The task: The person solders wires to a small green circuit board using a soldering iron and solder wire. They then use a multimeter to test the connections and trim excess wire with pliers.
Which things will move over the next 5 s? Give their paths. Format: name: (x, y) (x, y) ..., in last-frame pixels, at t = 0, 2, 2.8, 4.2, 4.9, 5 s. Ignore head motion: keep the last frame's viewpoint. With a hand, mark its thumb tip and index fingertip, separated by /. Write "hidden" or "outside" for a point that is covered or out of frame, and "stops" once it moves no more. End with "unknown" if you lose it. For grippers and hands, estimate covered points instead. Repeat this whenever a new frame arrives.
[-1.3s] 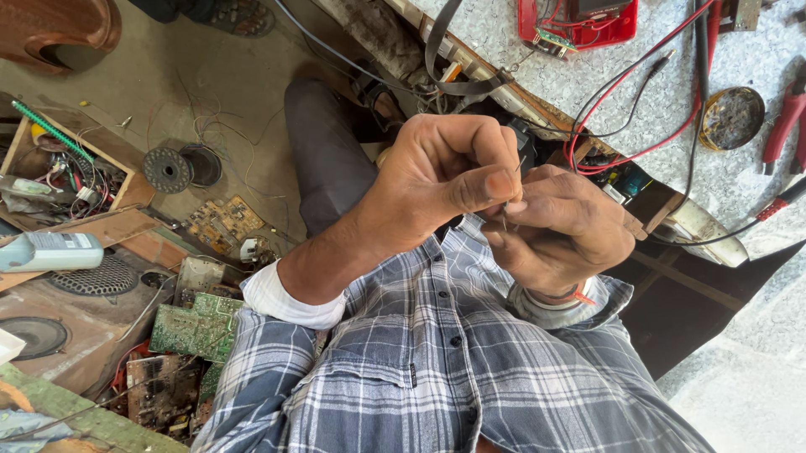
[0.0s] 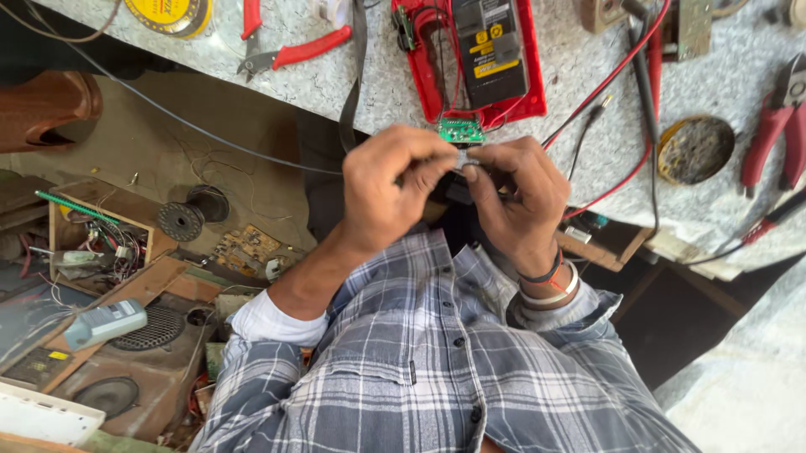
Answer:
short thin wire: (461, 159) (370, 118) (250, 208) (534, 336) (547, 322) (544, 315)
small red-handled cutting pliers: (267, 55) (267, 55) (267, 55) (547, 286) (564, 279) (613, 305)
left hand: (454, 158)/(445, 148) (376, 126)/(384, 116) (273, 228)/(277, 211) (517, 353)/(519, 337) (521, 325)/(523, 310) (525, 314)/(530, 301)

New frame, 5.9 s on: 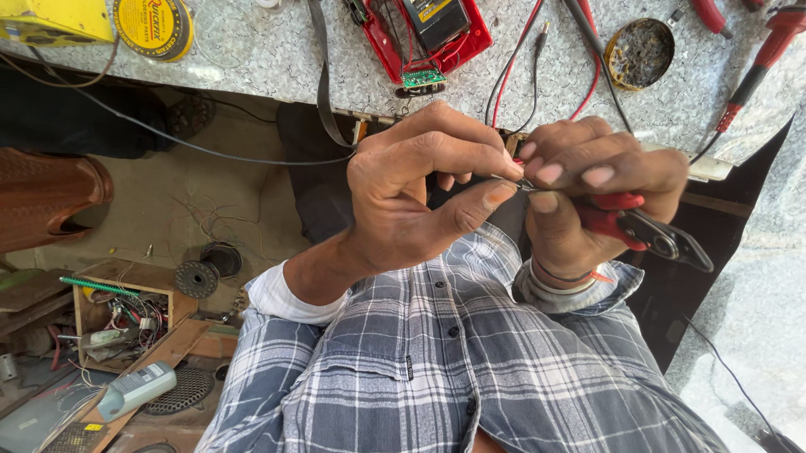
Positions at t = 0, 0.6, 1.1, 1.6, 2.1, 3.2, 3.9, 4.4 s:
short thin wire: (516, 184) (528, 204) (506, 171) (384, 76) hidden (562, 90) (556, 83) (531, 74)
small red-handled cutting pliers: (636, 226) (625, 269) (572, 222) outside outside hidden hidden hidden
open round tin of flux: (640, 54) (640, 54) (640, 54) (640, 54) (640, 54) (607, 83) (588, 96) (595, 100)
left hand: (509, 198)/(504, 170) (519, 206)/(506, 191) (507, 181)/(494, 160) (382, 79)/(378, 82) (357, 90)/(353, 92) (554, 91)/(545, 90) (550, 86)/(540, 79) (525, 80)/(514, 80)
right hand: (540, 193)/(606, 174) (540, 213)/(623, 208) (505, 173)/(575, 170) outside (663, 42)/(703, 1) (565, 106)/(655, 60) (541, 112)/(641, 71) (555, 120)/(649, 68)

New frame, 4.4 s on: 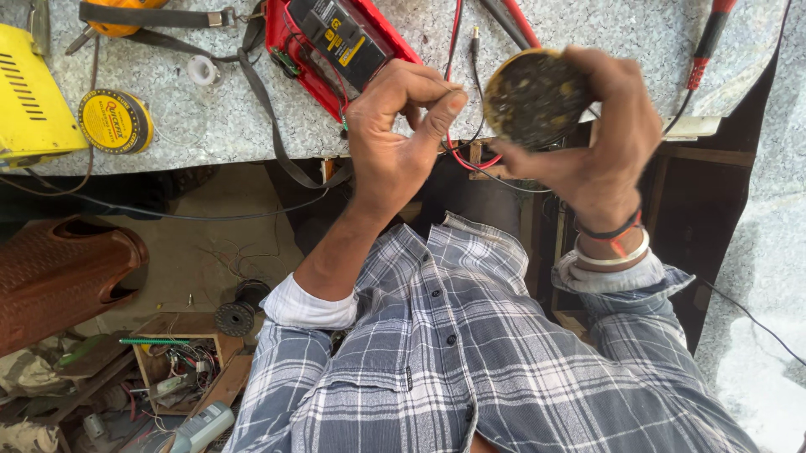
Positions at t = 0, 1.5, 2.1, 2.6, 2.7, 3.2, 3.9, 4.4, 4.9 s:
short thin wire: (463, 91) (367, 112) (364, 119) (358, 118) hidden hidden hidden (361, 110) (363, 111)
open round tin of flux: (536, 99) (603, 15) stops
red and black soldering iron: (713, 28) (713, 28) (713, 28) (713, 28) (735, 39) (796, 72) (646, 115) (499, 113) (474, 107)
left hand: (459, 98)/(449, 100) (368, 120)/(366, 113) (361, 124)/(356, 123) (357, 124)/(351, 119) (356, 121)/(351, 119) (353, 119)/(348, 111) (357, 116)/(349, 110) (362, 115)/(353, 111) (363, 117)/(353, 115)
right hand: (506, 123)/(581, 58) (394, 127)/(395, 118) (508, 122)/(495, 98) unknown

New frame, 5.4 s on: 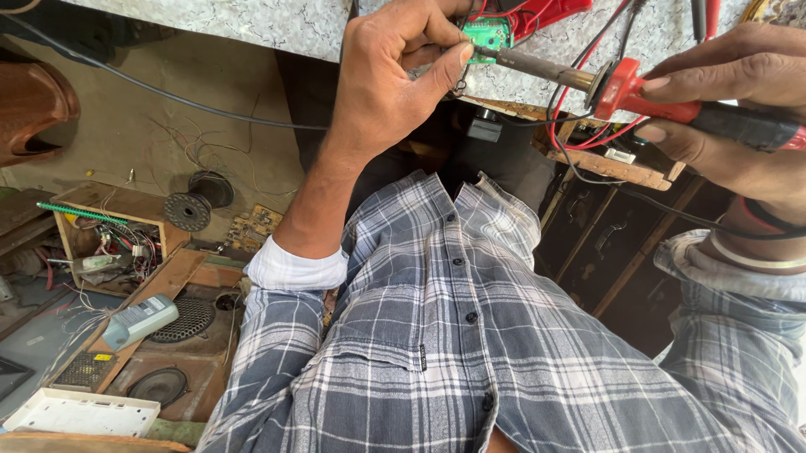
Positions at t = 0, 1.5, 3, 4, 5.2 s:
small green circuit board: (486, 39) (487, 40) (487, 39) (490, 41) (504, 45)
red and black soldering iron: (623, 91) (632, 64) (626, 83) (775, 82) (787, 96)
left hand: (468, 50)/(459, 40) (466, 50)/(456, 49) (468, 51)/(458, 53) (471, 46)/(460, 45) (479, 61)/(487, 42)
right hand: (641, 132)/(654, 89) (658, 99)/(667, 51) (644, 131)/(654, 86) (760, 102)/(770, 85) (799, 131)/(770, 140)

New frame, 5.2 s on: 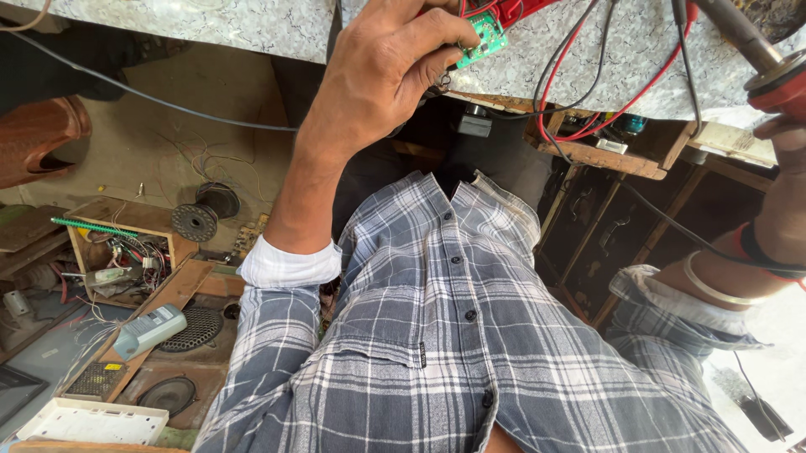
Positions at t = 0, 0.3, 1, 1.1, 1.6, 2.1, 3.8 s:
red and black soldering iron: (781, 81) (780, 78) (774, 91) (774, 91) (772, 90) outside outside
left hand: (460, 56)/(465, 37) (468, 50)/(469, 37) (467, 50)/(464, 41) (468, 52)/(471, 36) (474, 44)/(473, 31) (459, 41)/(456, 31) (475, 32)/outside
right hand: (794, 114)/(766, 124) (780, 127)/(773, 99) (765, 152)/(752, 124) (763, 152)/(756, 118) (760, 145)/(748, 120) (802, 148)/(789, 118) (649, 45)/(659, 27)

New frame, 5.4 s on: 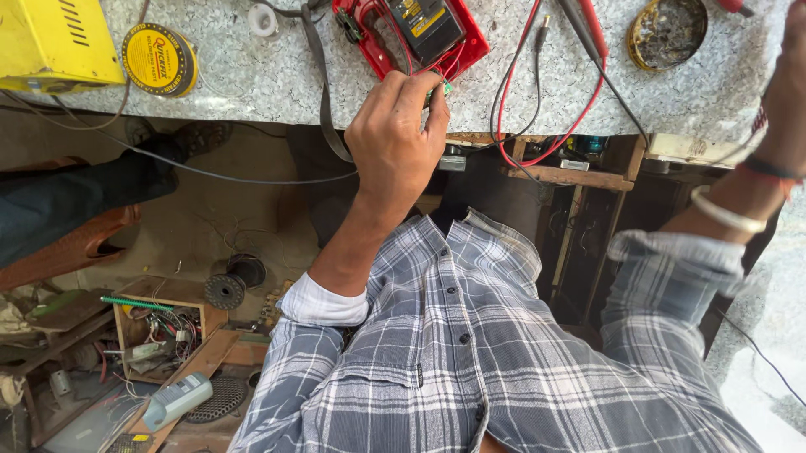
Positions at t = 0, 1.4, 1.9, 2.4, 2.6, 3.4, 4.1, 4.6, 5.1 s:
small red-handled cutting pliers: hidden hidden hidden outside outside (458, 95) (436, 98) (593, 22) (597, 35)
left hand: (440, 88)/(432, 81) (398, 84)/(392, 71) (400, 87)/(392, 77) (394, 86)/(366, 49) (369, 86)/(345, 54) (430, 77)/(414, 63) (433, 83)/(419, 73) (443, 86)/(424, 59) (478, 57)/(468, 48)
right hand: (799, 5)/(776, 5) outside outside unknown

